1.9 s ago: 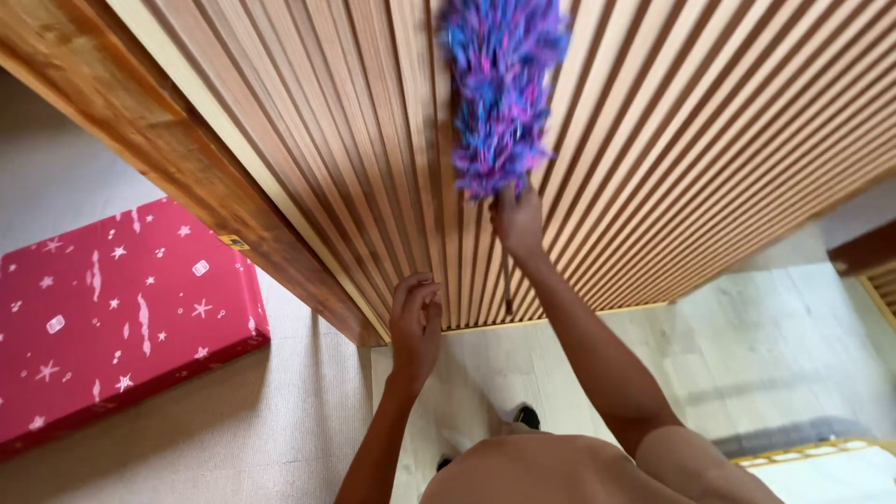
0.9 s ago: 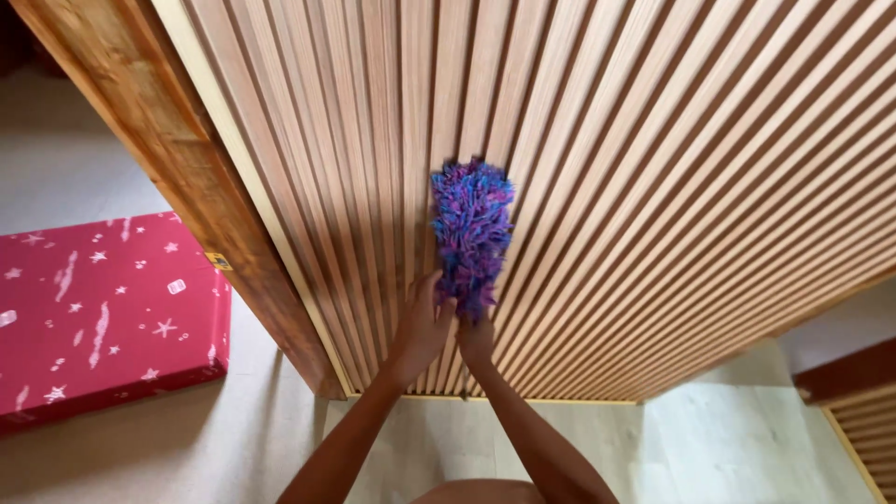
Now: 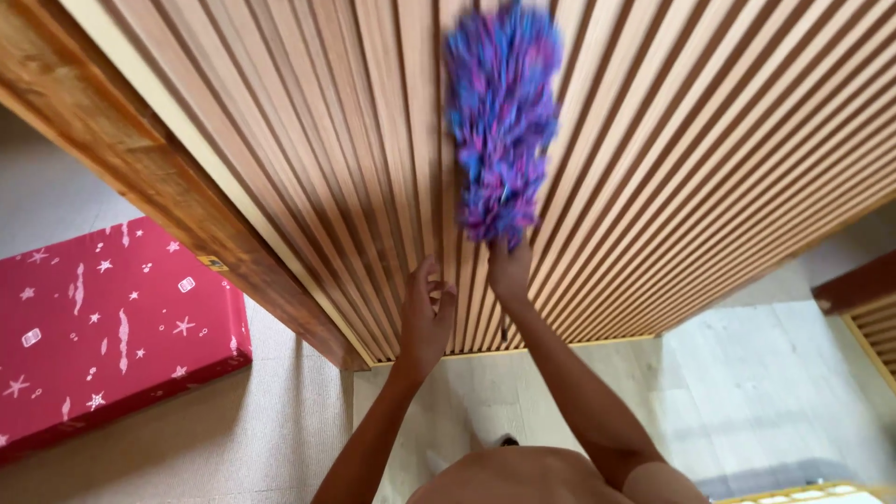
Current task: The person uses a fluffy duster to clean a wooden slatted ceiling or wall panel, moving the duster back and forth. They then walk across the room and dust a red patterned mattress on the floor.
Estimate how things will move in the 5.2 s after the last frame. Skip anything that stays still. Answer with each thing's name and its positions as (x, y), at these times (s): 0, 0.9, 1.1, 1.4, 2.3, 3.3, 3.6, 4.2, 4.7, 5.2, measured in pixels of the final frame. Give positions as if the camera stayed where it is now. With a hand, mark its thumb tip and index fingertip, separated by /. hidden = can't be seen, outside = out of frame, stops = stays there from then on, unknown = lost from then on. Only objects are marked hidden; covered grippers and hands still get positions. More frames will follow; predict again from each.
purple and blue fluffy duster: (503, 129) (521, 142) (505, 215) (526, 94) (527, 215) (546, 198) (532, 227) (528, 136) (532, 221) (541, 214)
left hand: (449, 288)/(431, 255) (490, 286)/(465, 256) (487, 275)/(459, 247) (496, 277)/(479, 251) (499, 316)/(479, 293) (482, 436)/(482, 419) (497, 434)/(494, 419) (533, 280)/(528, 260) (549, 290)/(539, 272) (545, 302)/(533, 280)
right hand: (501, 235)/(496, 244) (512, 238)/(507, 264) (497, 285)/(493, 303) (518, 183)/(511, 200) (530, 284)/(525, 296) (545, 294)/(546, 290) (532, 297)/(524, 320) (533, 230)/(528, 243) (537, 289)/(539, 297) (551, 290)/(542, 279)

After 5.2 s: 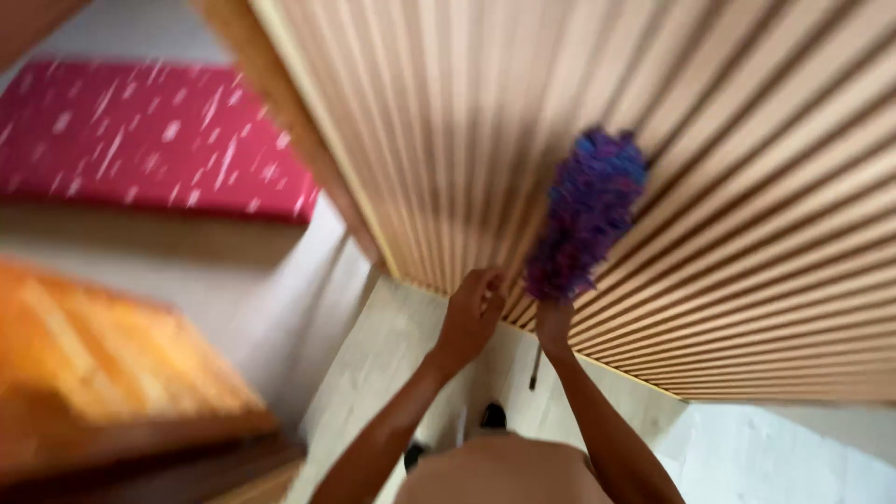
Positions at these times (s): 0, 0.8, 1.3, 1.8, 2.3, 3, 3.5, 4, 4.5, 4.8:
purple and blue fluffy duster: (585, 214) (345, 382) (280, 399) (270, 349) (235, 292) (253, 327) (200, 268) (240, 190) (215, 127) (236, 100)
left hand: (495, 291)/(499, 265) (195, 485)/(187, 469) outside (91, 401)/(65, 412) (98, 310)/(51, 304) (46, 352)/(36, 343) (37, 253)/outside (41, 160)/(51, 153) (51, 49)/(60, 45) (39, 7)/(49, 5)
right hand: (554, 294)/(552, 279) (373, 389)/(354, 369) (278, 399)/(258, 365) (254, 335)/(250, 323) (225, 295)/(215, 292) (229, 318)/(229, 299) (167, 250)/(170, 241) (182, 178)/(196, 165) (155, 101)/(157, 84) (164, 61)/(167, 55)

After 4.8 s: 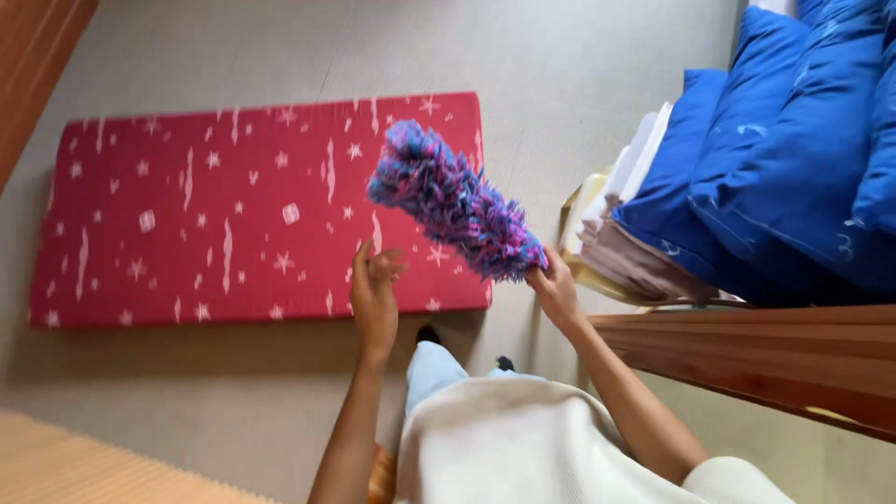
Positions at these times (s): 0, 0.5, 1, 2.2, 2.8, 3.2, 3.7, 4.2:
purple and blue fluffy duster: (456, 204) (470, 158) outside (791, 59) outside stops
left hand: (382, 259)/(373, 238) (412, 104)/(417, 98) outside outside outside outside outside (630, 144)/(627, 166)
right hand: (529, 266)/(526, 254) (564, 119)/(543, 131) outside outside outside outside (552, 39)/(554, 53) (612, 195)/(620, 205)

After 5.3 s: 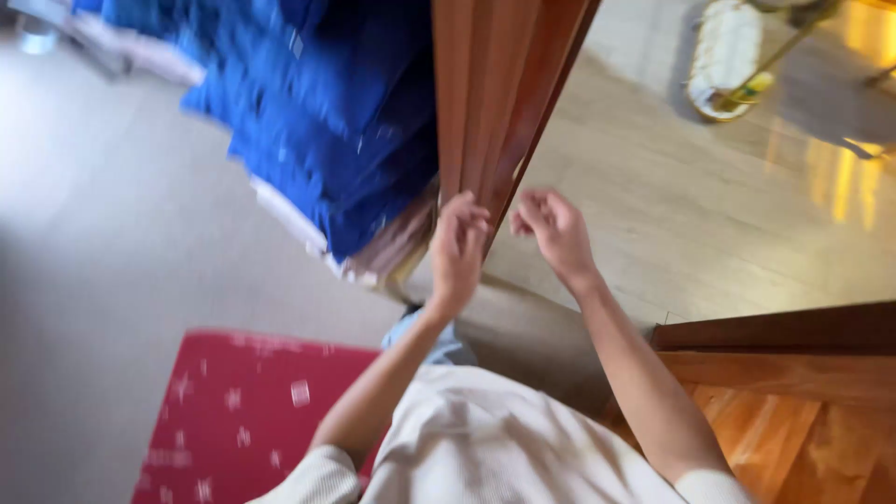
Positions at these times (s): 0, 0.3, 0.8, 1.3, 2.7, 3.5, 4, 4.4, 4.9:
left hand: (479, 224)/(473, 194) (376, 241)/(356, 215) (333, 315)/(338, 316) (378, 417)/(377, 411) (50, 349)/(55, 346) outside outside outside (28, 11)/(35, 9)
right hand: (524, 206)/(522, 194) (449, 146)/(440, 115) (398, 229)/(392, 226) (425, 285)/(424, 284) (86, 207)/(82, 212) (27, 26)/(27, 26) (64, 30)/(70, 31) (69, 42)/(79, 45) (131, 66)/(144, 75)

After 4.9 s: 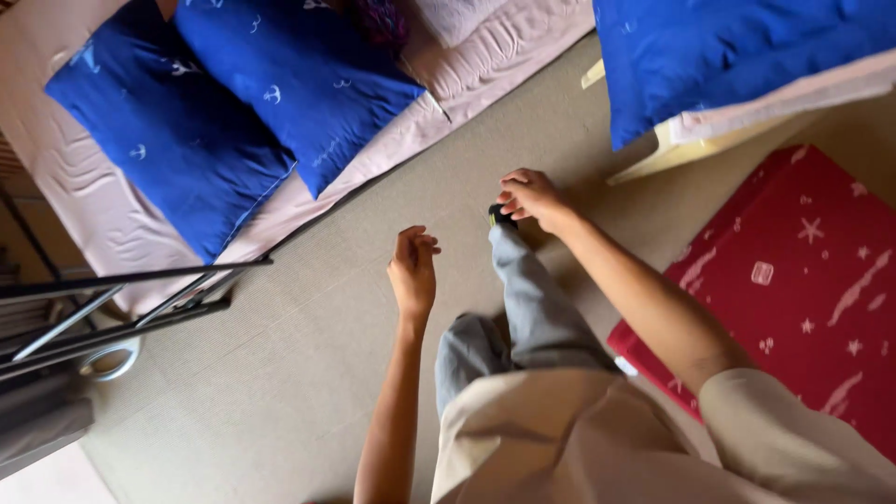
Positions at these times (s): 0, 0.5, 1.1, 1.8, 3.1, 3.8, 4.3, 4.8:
purple and blue fluffy duster: (381, 22) (384, 41) (491, 75) (890, 387) outside outside outside outside
left hand: (421, 240)/(424, 227) (413, 198)/(412, 187) (443, 209)/(447, 200) (809, 368)/(795, 364) outside outside outside outside
right hand: (501, 181)/(500, 181) (435, 121)/(443, 124) (573, 238)/(556, 250) outside outside outside outside outside

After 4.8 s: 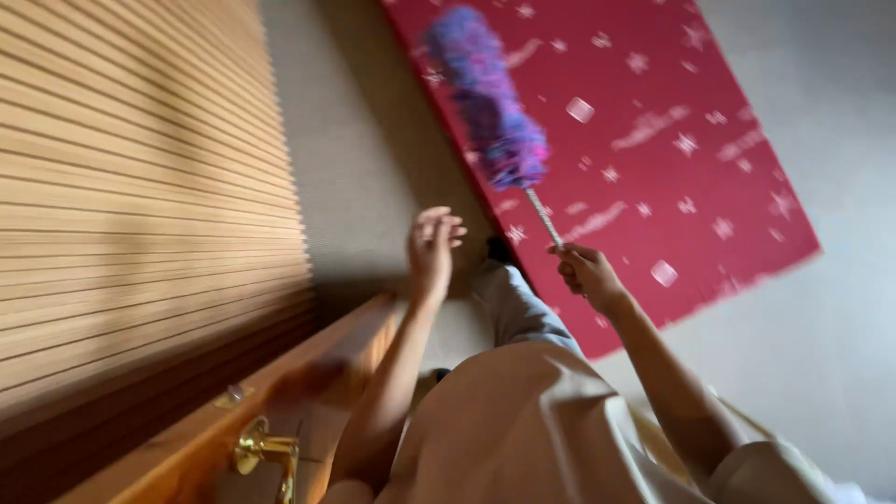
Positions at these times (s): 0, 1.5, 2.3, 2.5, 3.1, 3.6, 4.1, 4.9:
purple and blue fluffy duster: (487, 101) (517, 32) (518, 101) (409, 78) (384, 150) (564, 302) (521, 220) (570, 268)
left hand: (446, 213)/(447, 207) (394, 93)/(385, 85) (431, 102)/(428, 94) (436, 101)/(435, 91) (418, 165)/(424, 162) (488, 173)/(491, 169) (492, 196)/(495, 193) (545, 227)/(550, 226)
right hand: (560, 246)/(554, 250) (497, 85)/(494, 89) (494, 159)/(497, 164) (465, 140)/(464, 158) (439, 213)/(441, 213) (490, 277)/(490, 280) (467, 285)/(462, 287) (518, 305)/(514, 310)

